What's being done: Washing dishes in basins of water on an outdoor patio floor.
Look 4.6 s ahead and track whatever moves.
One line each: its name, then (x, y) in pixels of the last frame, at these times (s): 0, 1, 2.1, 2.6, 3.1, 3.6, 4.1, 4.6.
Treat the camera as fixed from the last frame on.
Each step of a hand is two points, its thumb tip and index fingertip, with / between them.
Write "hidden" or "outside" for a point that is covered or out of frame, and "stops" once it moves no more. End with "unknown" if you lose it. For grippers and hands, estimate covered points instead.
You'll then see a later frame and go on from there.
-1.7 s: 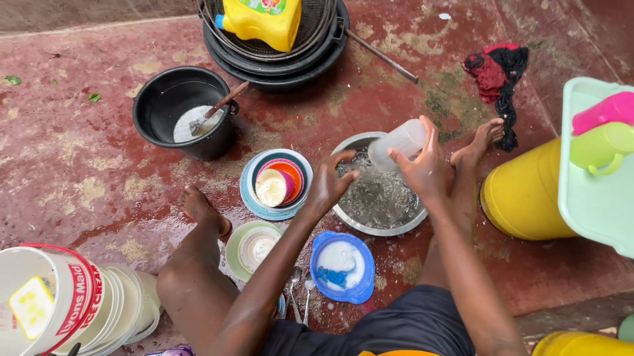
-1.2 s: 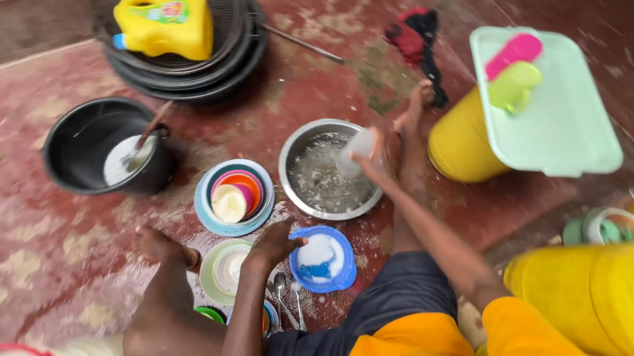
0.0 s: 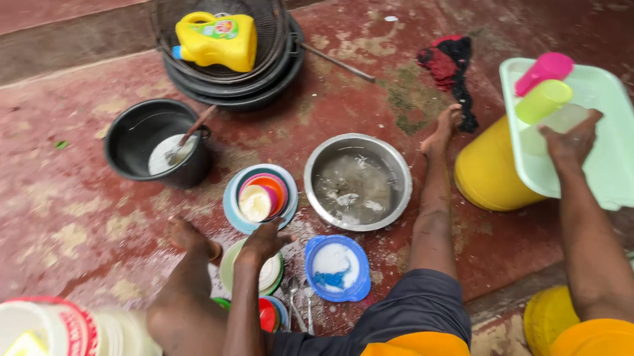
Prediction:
small cream plastic bowl: (255, 203) (255, 203) (254, 195) (253, 195) (250, 183) (242, 214) (245, 218) (258, 219)
blue scrubbing cloth: (332, 278) (332, 278) (332, 278) (332, 278) (332, 278) (332, 278) (325, 264) (319, 253)
left hand: (295, 239)/(283, 219) (229, 228)/(220, 225) (228, 215)/(220, 215) (227, 215)/(219, 215) (229, 213)/(224, 214) (242, 222)/(232, 206) (244, 225)/(233, 211) (251, 217)/(248, 207)
right hand: (541, 129)/(590, 111) (271, 206)/(258, 190) (272, 194)/(279, 182) (274, 192)/(277, 189) (274, 185)/(275, 184) (301, 231)/(303, 234) (330, 261)/(329, 253) (322, 246)/(320, 245)

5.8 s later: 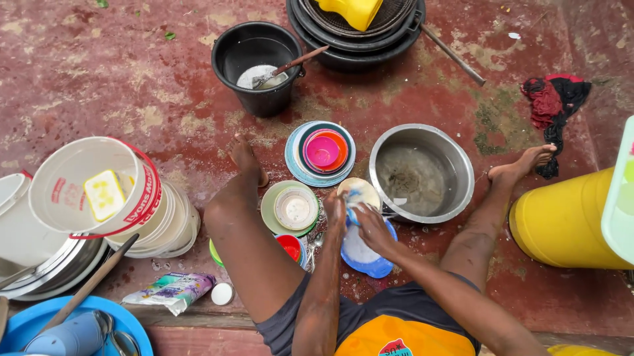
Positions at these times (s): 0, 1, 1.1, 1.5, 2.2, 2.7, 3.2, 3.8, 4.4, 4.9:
small cream plastic bowl: (358, 196) (360, 194) (357, 193) (358, 195) (355, 196) (359, 187) (356, 190) (358, 197) (362, 204) (364, 215)
blue scrubbing cloth: (353, 213) (382, 171) (358, 188) (356, 194) (359, 194) (360, 205) (358, 186) (364, 203) (367, 221) (368, 231)
left hand: (346, 191)/(350, 187) (347, 185)/(349, 176) (345, 185)/(349, 176) (345, 188)/(348, 182) (344, 186)/(345, 186) (351, 187)/(348, 176) (345, 187)/(350, 169) (349, 191)/(353, 180) (348, 187)/(359, 188) (351, 201)/(356, 198)
right hand: (363, 227)/(352, 207) (383, 172)/(387, 157) (360, 197)/(356, 192) (359, 222)/(354, 197) (364, 225)/(351, 207) (359, 218)/(350, 198) (370, 203)/(356, 193) (373, 224)/(356, 204) (372, 204)/(379, 189) (379, 209)/(385, 204)

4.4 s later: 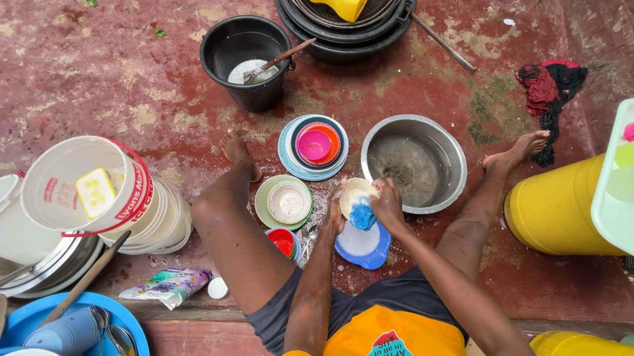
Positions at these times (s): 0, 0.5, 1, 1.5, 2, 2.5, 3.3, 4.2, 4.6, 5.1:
small cream plastic bowl: (358, 199) (361, 209) (365, 220) (358, 201) (361, 204) (356, 200) (358, 216) (365, 217) (374, 209) (367, 205)
blue scrubbing cloth: (363, 216) (364, 225) (360, 231) (349, 211) hidden hidden (373, 234) (362, 200) (372, 191) (371, 193)
left hand: (344, 182)/(354, 182) (347, 196)/(353, 193) (349, 203)/(351, 205) (346, 189)/(350, 187) (355, 191)/(358, 191) (346, 185)/(354, 186) (351, 195)/(349, 205) (358, 194)/(360, 204) (370, 195)/(371, 202) (376, 220)/(376, 202)
right hand: (368, 199)/(375, 183) (376, 203)/(381, 198) (379, 219)/(381, 218) (340, 210)/(351, 203) (364, 235)/(350, 214) (358, 231)/(347, 207) (374, 204)/(378, 209) (369, 198)/(364, 189) (377, 187)/(372, 184) (366, 192)/(363, 188)

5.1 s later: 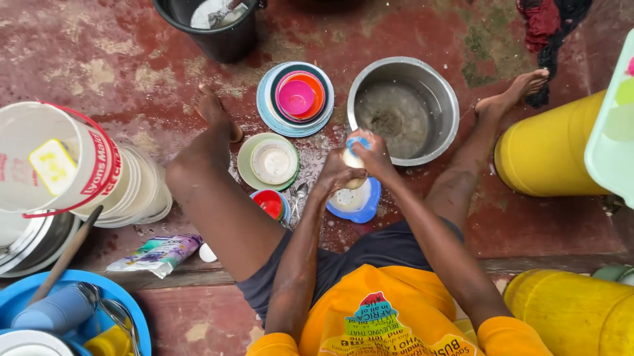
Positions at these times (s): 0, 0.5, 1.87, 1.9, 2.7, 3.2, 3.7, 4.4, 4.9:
small cream plastic bowl: (355, 158) (357, 158) (352, 164) (352, 163) (359, 171) (411, 130) (396, 129) (335, 139) (338, 149)
blue scrubbing cloth: (359, 144) (362, 145) (357, 149) (360, 148) (355, 194) stops
left hand: (364, 174)/(364, 154) (372, 172)/(365, 163) (342, 145)/(346, 162) (342, 141)/(345, 164) (348, 182)/(352, 175) (336, 167)/(340, 160) (340, 159)/(341, 156) (309, 128)/(324, 124) (319, 139)/(333, 133)
right hand: (353, 144)/(350, 140) (363, 141)/(359, 136) (355, 145)/(351, 138) (357, 141)/(353, 136) (367, 168)/(360, 174) (419, 136)/(426, 126) (404, 141)/(413, 136) (335, 166)/(339, 148) (357, 162)/(342, 158)

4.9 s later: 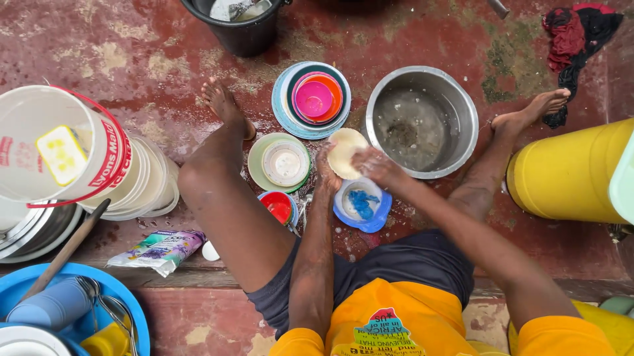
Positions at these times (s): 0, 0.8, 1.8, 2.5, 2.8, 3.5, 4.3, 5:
small cream plastic bowl: (348, 153) (354, 156) (360, 163) (348, 150) (352, 135) (346, 147) (340, 147) (346, 143)
left hand: (330, 142)/(343, 137) (330, 144)/(346, 141) (355, 161)/(357, 164) (347, 155)/(351, 152) (345, 147)/(349, 140) (347, 153)/(347, 147) (337, 144)/(338, 144) (325, 133)/(338, 133)
right hand: (368, 168)/(353, 163) (348, 188)/(337, 164) (410, 149)/(404, 147) (352, 159)/(346, 148) (353, 161)/(353, 144) (359, 142)/(355, 142) (406, 145)/(407, 143) (366, 122)/(364, 127)

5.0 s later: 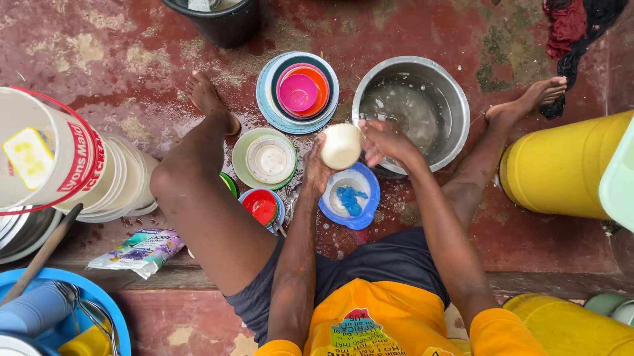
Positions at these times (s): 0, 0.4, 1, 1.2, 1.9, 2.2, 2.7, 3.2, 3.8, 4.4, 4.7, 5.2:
small cream plastic bowl: (341, 146) (396, 130) (398, 133) (398, 121) (391, 118) (417, 106) (396, 103) (395, 106) (385, 114) (421, 124) (420, 132) (622, 108)
left hand: (318, 136)/(333, 135) (338, 145)/(343, 139) (372, 141)/(363, 136) (404, 130)/(385, 102) (392, 117)/(392, 108) (417, 89)/(424, 83) (380, 114)/(380, 96) (386, 95)/(382, 103) (387, 115)/(384, 112) (410, 124)/(421, 116) (395, 130)/(392, 115) (358, 150)/(359, 140)
right hand: (361, 127)/(359, 131) (409, 139)/(420, 122) (402, 129)/(406, 124) (417, 114)/(407, 122) (401, 103)/(394, 107) (437, 104)/(431, 77) (436, 113)/(413, 120) (385, 133)/(388, 106) (422, 138)/(416, 143) (427, 138)/(429, 110) (420, 131)/(438, 127) (623, 129)/(633, 130)

